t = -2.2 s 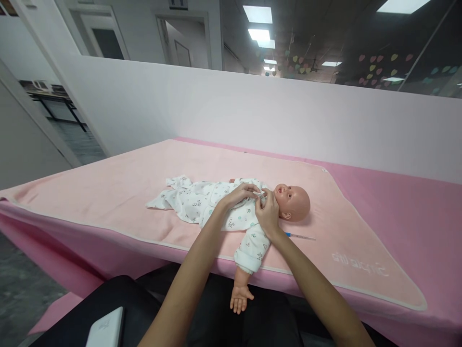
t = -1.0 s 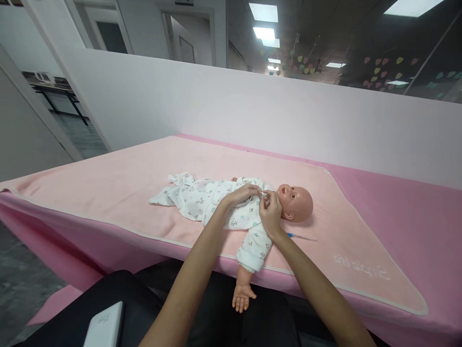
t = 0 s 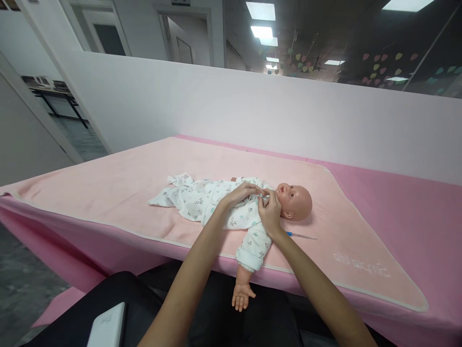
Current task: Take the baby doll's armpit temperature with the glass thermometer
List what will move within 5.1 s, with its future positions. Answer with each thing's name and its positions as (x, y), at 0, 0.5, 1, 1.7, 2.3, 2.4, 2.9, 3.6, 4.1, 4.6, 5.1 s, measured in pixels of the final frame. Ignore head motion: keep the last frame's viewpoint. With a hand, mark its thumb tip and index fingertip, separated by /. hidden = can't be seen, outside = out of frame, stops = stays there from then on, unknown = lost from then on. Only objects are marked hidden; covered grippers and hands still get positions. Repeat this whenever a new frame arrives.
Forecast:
left hand: (260, 193)/(266, 194) (250, 186)/(253, 192) (239, 197)/(244, 194) (244, 200)/(244, 200) (245, 199)/(246, 198) (245, 199)/(246, 198) (245, 198)/(245, 199) (244, 198)/(245, 199) (244, 198)/(246, 199) (245, 199)/(243, 205) (227, 195)/(225, 204)
right hand: (262, 197)/(261, 192) (261, 199)/(253, 196) (253, 198)/(247, 197) (250, 199)/(245, 200) (250, 197)/(245, 198) (250, 197)/(245, 198) (250, 197)/(244, 198) (251, 198)/(245, 198) (251, 198)/(245, 198) (250, 198)/(244, 198) (252, 195)/(248, 195)

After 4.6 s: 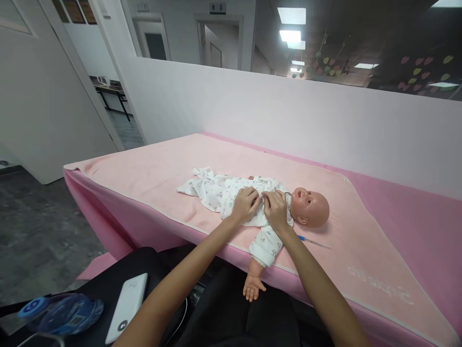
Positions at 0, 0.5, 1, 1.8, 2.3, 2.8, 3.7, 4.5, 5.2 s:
left hand: (261, 196)/(259, 203) (244, 191)/(242, 199) (243, 193)/(242, 195) (248, 199)/(248, 199) (245, 200)/(247, 199) (243, 199)/(247, 199) (241, 202)/(245, 204) (248, 198)/(249, 199) (249, 202)/(251, 201)
right hand: (266, 197)/(260, 196) (269, 194)/(264, 194) (263, 197)/(262, 198) (252, 198)/(253, 201) (253, 198)/(254, 202) (253, 198)/(253, 202) (252, 200)/(253, 203) (254, 199)/(255, 202) (255, 198)/(257, 201)

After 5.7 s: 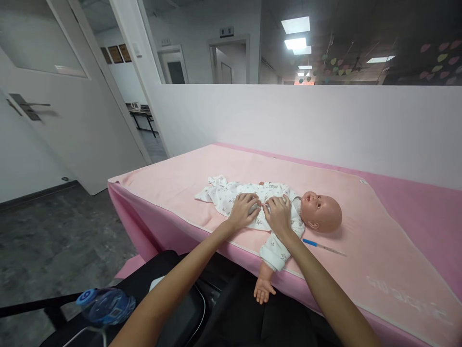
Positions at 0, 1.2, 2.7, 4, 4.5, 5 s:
glass thermometer with blue cap: (323, 248) (323, 248) (328, 239) (388, 203) hidden hidden
left hand: (259, 208)/(260, 207) (258, 206)/(255, 203) (250, 196)/(247, 202) stops
right hand: (264, 203)/(266, 206) (265, 203)/(266, 205) (340, 236)/(347, 227) (353, 208)/(350, 203) unknown

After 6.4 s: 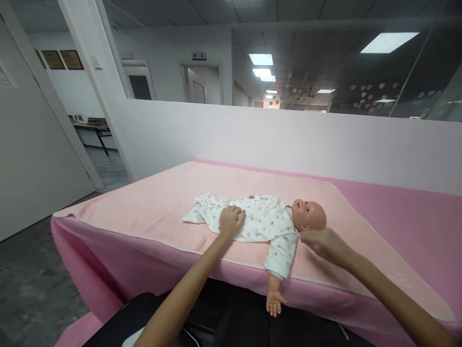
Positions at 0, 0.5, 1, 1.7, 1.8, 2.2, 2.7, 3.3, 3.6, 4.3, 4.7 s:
glass thermometer with blue cap: hidden (331, 217) (320, 229) (309, 241) (309, 240) (309, 239) (309, 239) (320, 245) stops
left hand: (243, 210)/(243, 216) (243, 210)/(242, 216) (244, 209)/(242, 216) (272, 220)/(274, 219) (282, 218)/(284, 216) (285, 213)/(285, 209) (282, 213)/(284, 212) (280, 211)/(282, 211) (279, 210)/(282, 209) (278, 208)/(278, 208) (261, 212)/(266, 209)
right hand: (307, 228)/(305, 232) (315, 219)/(310, 223) (302, 230)/(299, 230) (311, 258)/(303, 244) (311, 262)/(303, 244) (319, 255)/(304, 243) (304, 233)/(294, 230) (284, 210)/(276, 204) (284, 212)/(276, 204) (283, 209)/(282, 197) (285, 209)/(282, 196)

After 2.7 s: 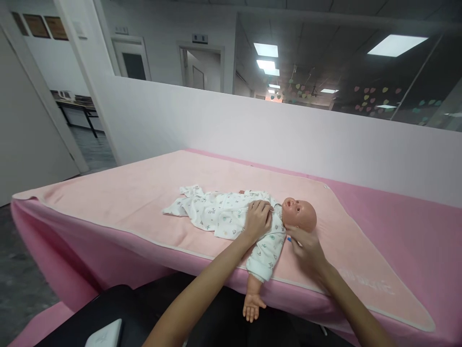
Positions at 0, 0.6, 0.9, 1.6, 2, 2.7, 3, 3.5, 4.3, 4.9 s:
glass thermometer with blue cap: (295, 242) (306, 249) stops
left hand: (270, 212)/(273, 212) (268, 210)/(271, 210) (268, 209)/(270, 208) (266, 207)/(267, 207) (248, 209)/(253, 207) (255, 210)/(258, 209) (254, 208)/(256, 209) (256, 208)/(257, 208) (243, 209)/(241, 211) (233, 208)/(238, 209)
right hand: (291, 235)/(281, 231) (272, 210)/(264, 202) (272, 211)/(265, 202) (272, 209)/(272, 195) (274, 209)/(272, 195) (275, 214)/(267, 197) (266, 212)/(258, 208) stops

